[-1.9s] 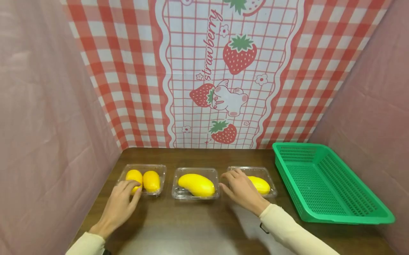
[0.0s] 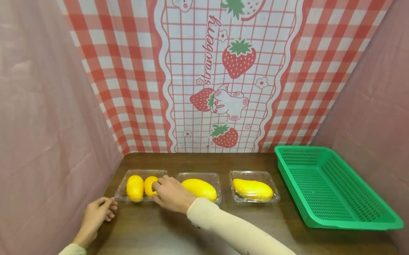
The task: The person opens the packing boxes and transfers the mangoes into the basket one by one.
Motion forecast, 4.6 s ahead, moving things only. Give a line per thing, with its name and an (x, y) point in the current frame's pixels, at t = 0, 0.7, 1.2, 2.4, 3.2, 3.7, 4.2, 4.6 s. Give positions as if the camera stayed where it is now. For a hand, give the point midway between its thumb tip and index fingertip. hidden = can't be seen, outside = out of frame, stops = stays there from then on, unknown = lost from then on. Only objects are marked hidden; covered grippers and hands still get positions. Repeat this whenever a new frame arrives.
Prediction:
right hand: (158, 193) (142, 195) (131, 202) (119, 203) (120, 195) (124, 196) (125, 198) (137, 198)

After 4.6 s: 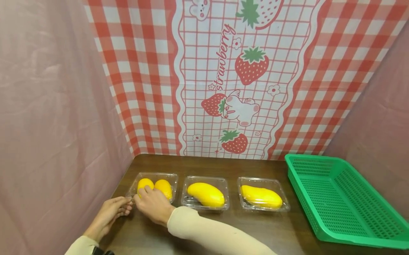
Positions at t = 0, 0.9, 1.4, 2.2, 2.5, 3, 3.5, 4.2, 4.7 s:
right hand: (146, 198) (166, 197) (167, 199) (165, 199) (165, 198) (166, 198) (166, 198) (164, 176) (171, 162)

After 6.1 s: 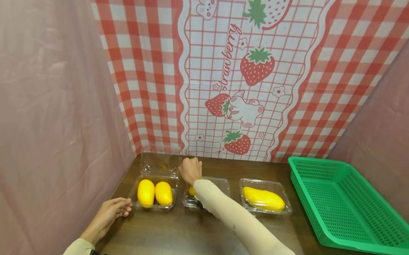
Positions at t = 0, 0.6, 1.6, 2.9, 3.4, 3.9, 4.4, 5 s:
small yellow mango: (164, 194) (164, 194) (164, 194) (164, 194) (162, 195) (161, 194) (161, 192) (165, 186)
right hand: (187, 169) (185, 174) (183, 177) (170, 194) (164, 199) (163, 198) (164, 196) (170, 188)

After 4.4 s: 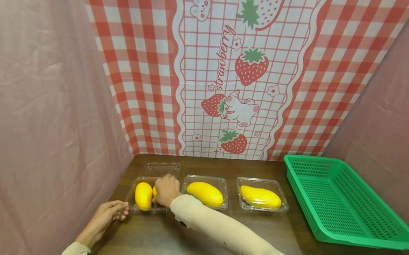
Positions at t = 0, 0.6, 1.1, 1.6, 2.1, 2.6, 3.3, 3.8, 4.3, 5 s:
small yellow mango: (158, 191) (161, 185) (164, 181) (168, 179) (175, 176) (183, 174) (198, 169) (207, 166) (223, 164) (245, 164)
right hand: (161, 196) (168, 188) (170, 182) (175, 180) (182, 178) (189, 175) (204, 170) (213, 167) (229, 165) (251, 165)

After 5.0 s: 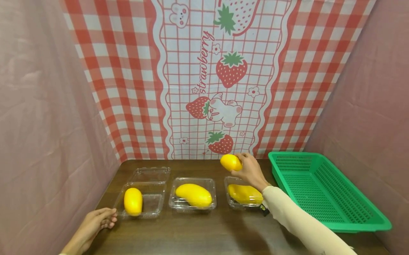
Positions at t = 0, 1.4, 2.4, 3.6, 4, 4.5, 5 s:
small yellow mango: (231, 163) (259, 158) (285, 159) (291, 173) (290, 177) (292, 180) (293, 181)
right hand: (236, 163) (264, 159) (288, 160) (294, 175) (293, 179) (295, 181) (297, 180)

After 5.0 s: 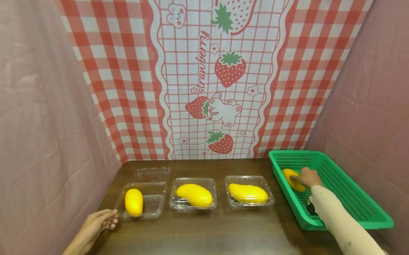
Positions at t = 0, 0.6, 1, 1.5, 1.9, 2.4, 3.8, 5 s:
right hand: (298, 179) (286, 166) (282, 162) (269, 161) (255, 163) (239, 165) (200, 174) (170, 186)

